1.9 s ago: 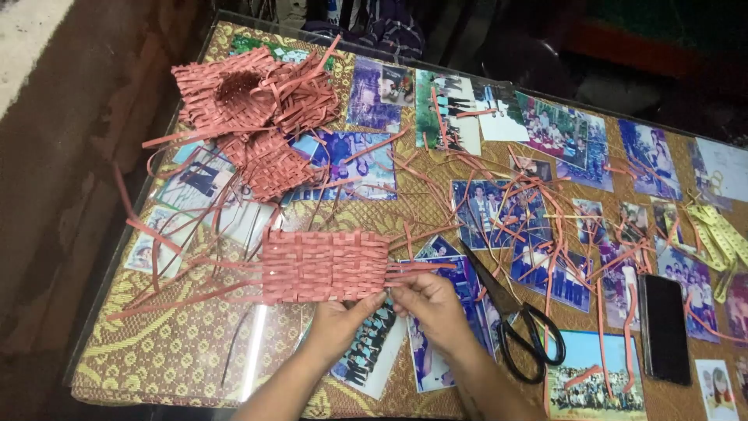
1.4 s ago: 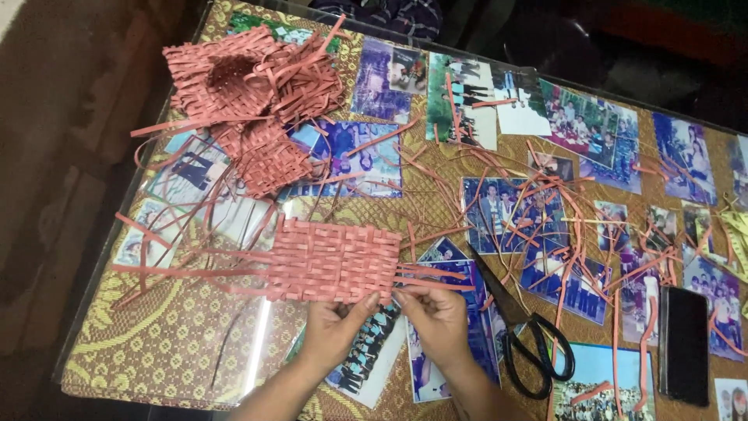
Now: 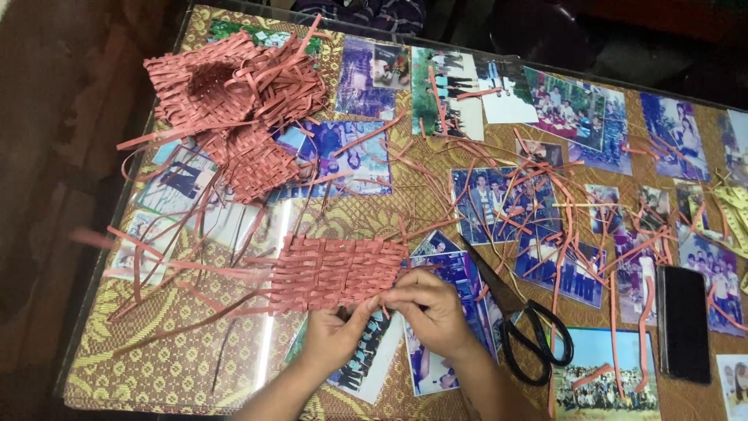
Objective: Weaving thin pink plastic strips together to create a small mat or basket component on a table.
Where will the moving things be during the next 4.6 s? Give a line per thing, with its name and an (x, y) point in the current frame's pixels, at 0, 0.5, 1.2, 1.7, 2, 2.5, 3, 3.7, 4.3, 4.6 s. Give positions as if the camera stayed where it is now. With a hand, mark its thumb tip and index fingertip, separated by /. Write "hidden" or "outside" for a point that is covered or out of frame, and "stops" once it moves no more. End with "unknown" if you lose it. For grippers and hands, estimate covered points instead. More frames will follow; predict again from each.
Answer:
small pink woven mat with loose strip ends: (337, 274) (345, 287) (354, 271) (352, 273) (353, 279) (357, 289) (355, 291) stops
left hand: (373, 306)/(359, 339) (374, 300)/(378, 294) (385, 300)/(382, 280) (382, 305)/(384, 301) (375, 293)/(378, 321) (373, 302)/(372, 319) (376, 303)/(363, 316) (364, 317)/(329, 347) (367, 302)/(364, 307) (375, 304)/(362, 319)
right hand: (390, 304)/(384, 296) (390, 293)/(391, 290) (392, 294)/(401, 300) (394, 289)/(405, 302) (397, 295)/(410, 305) (397, 300)/(408, 309) (403, 300)/(411, 312) (399, 311)/(402, 315) (397, 305)/(399, 313) (401, 304)/(407, 315)

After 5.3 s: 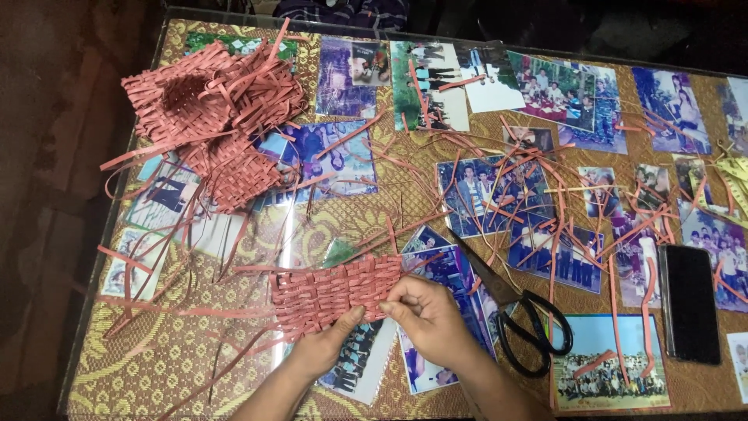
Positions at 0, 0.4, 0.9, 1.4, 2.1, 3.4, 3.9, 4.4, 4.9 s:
small pink woven mat with loose strip ends: (335, 295) (338, 296) (324, 281) (322, 280) (331, 292) (325, 282) (333, 299) (335, 279) (323, 271)
left hand: (358, 305)/(356, 321) (360, 308)/(360, 327) (345, 296)/(348, 296) (346, 298)/(356, 305) (350, 299)/(366, 314) (344, 300)/(354, 303) (358, 306)/(371, 289) (362, 311)/(369, 299) (355, 291)/(343, 335)
right hand: (382, 305)/(387, 315) (380, 310)/(386, 318) (390, 311)/(390, 291) (392, 302)/(386, 290) (385, 299)/(385, 304) (391, 299)/(373, 300) (391, 293)/(390, 310) (397, 283)/(391, 290) (424, 271)/(414, 266)

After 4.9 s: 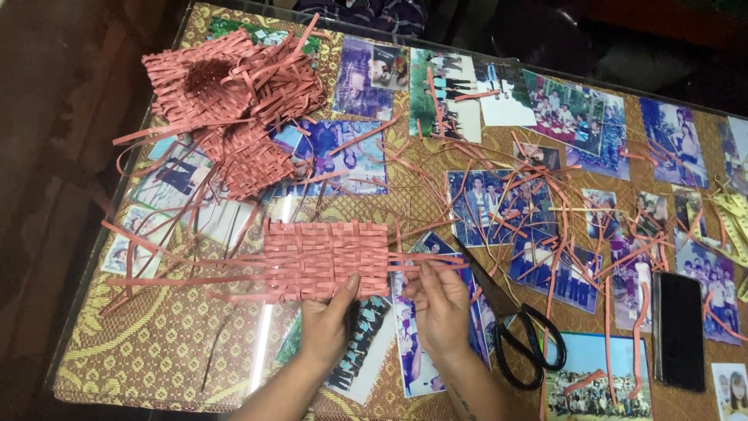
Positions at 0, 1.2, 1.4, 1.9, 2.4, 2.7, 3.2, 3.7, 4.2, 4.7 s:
small pink woven mat with loose strip ends: (326, 261) (341, 264) (348, 267) (352, 270) (357, 268) (350, 269) (351, 278) (355, 280) (358, 283) (353, 271)
left hand: (357, 283)/(341, 326) (367, 290)/(349, 332) (372, 293)/(349, 333) (373, 295)/(356, 335) (367, 291)/(353, 336) (358, 280)/(362, 271) (359, 296)/(370, 283) (360, 290)/(354, 337) (367, 294)/(361, 325) (361, 285)/(348, 321)
right hand: (425, 270)/(416, 265) (434, 306)/(418, 304) (415, 288)/(410, 291) (402, 285)/(396, 273) (397, 280)/(399, 286) (395, 280)/(398, 291) (397, 282)/(405, 299) (397, 283)/(405, 298) (401, 287)/(414, 306) (404, 281)/(405, 284)

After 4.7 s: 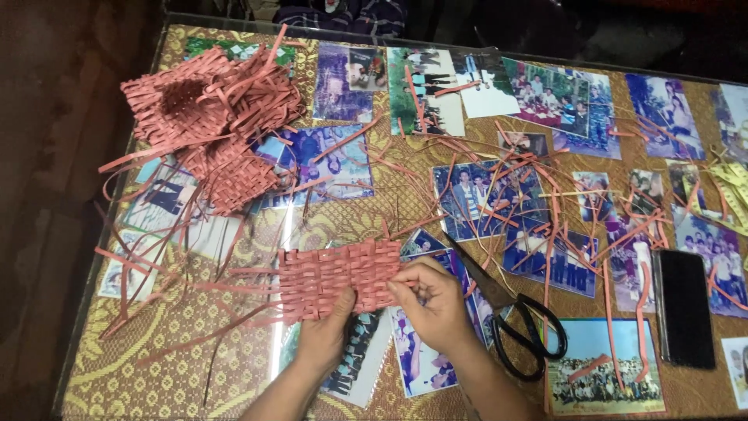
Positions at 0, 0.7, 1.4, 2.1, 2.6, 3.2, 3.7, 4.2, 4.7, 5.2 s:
small pink woven mat with loose strip ends: (340, 280) (339, 286) (334, 282) (335, 294) (335, 290) (329, 282) (334, 285) (342, 294) (325, 332) (323, 337)
left hand: (351, 292)/(341, 330) (357, 293)/(359, 297) (351, 293)/(354, 277) (351, 298)/(354, 281) (354, 299)/(353, 297) (340, 288)/(359, 300) (342, 289)/(352, 300) (351, 316)/(377, 354) (342, 351)/(335, 329) (337, 350)/(335, 345)
right hand: (390, 286)/(391, 288) (393, 281)/(394, 288) (397, 292)/(389, 288) (389, 292)/(388, 294) (384, 293)/(387, 300) (391, 292)/(385, 294) (385, 287)/(389, 295) (402, 287)/(393, 285) (373, 329)/(381, 338) (367, 330)/(374, 339)

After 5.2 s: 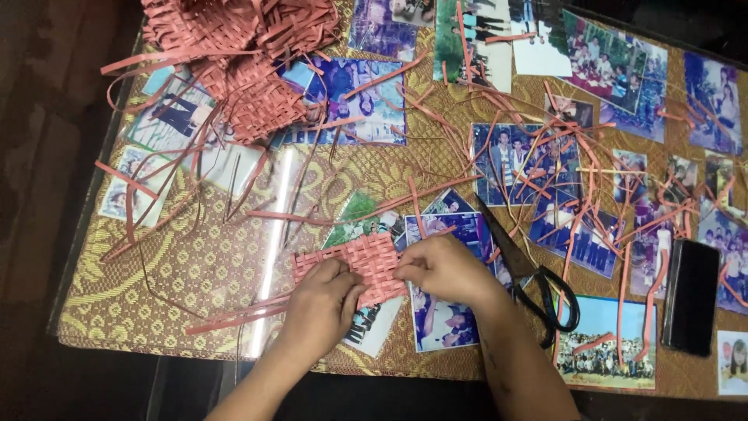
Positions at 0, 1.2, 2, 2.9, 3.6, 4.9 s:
small pink woven mat with loose strip ends: (349, 274) (346, 276) (347, 275) (345, 271) (342, 270) (369, 254)
left hand: (365, 287)/(362, 283) (364, 283)/(355, 280) (347, 290)/(350, 299) (351, 285)/(355, 290) (318, 282)/(321, 292) (366, 284)/(384, 279)
right hand: (395, 272)/(401, 281) (387, 278)/(399, 276) (390, 272)/(395, 271) (388, 265)/(399, 271) (389, 262)/(405, 269) (392, 276)/(388, 268)

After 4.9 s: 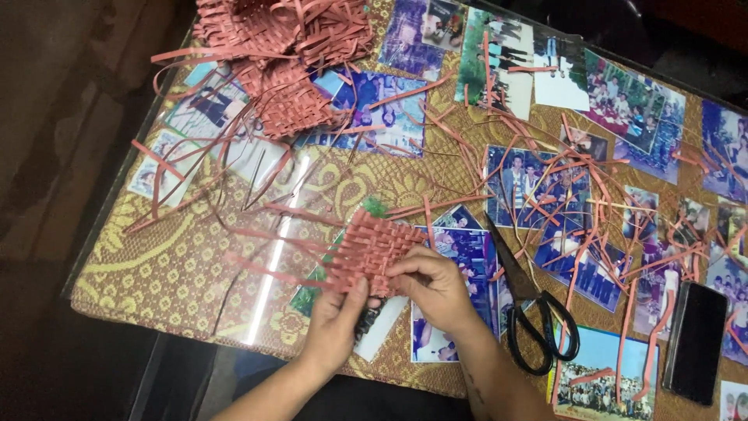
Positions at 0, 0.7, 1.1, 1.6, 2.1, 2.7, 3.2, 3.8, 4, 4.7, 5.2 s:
small pink woven mat with loose strip ends: (370, 256) (369, 260) (375, 265) (371, 265) (375, 261) (370, 259) (364, 269) (371, 282) (373, 284) (367, 278) (372, 277)
left hand: (365, 284)/(383, 282) (349, 282)/(361, 302) (366, 293)/(379, 275) (361, 290)/(374, 275) (361, 285)/(378, 291) (355, 261)/(368, 260) (362, 277)/(364, 269) (374, 292)/(385, 283) (374, 294)/(385, 277) (366, 291)/(377, 279) (347, 287)/(350, 283)
right hand: (391, 281)/(388, 272) (402, 286)/(393, 282) (403, 288)/(394, 284) (397, 288)/(391, 285) (397, 281)/(396, 288) (397, 275)/(406, 289) (388, 285)/(405, 295) (390, 291)/(409, 299) (390, 293)/(410, 301) (390, 300)/(395, 302) (386, 289)/(386, 295)

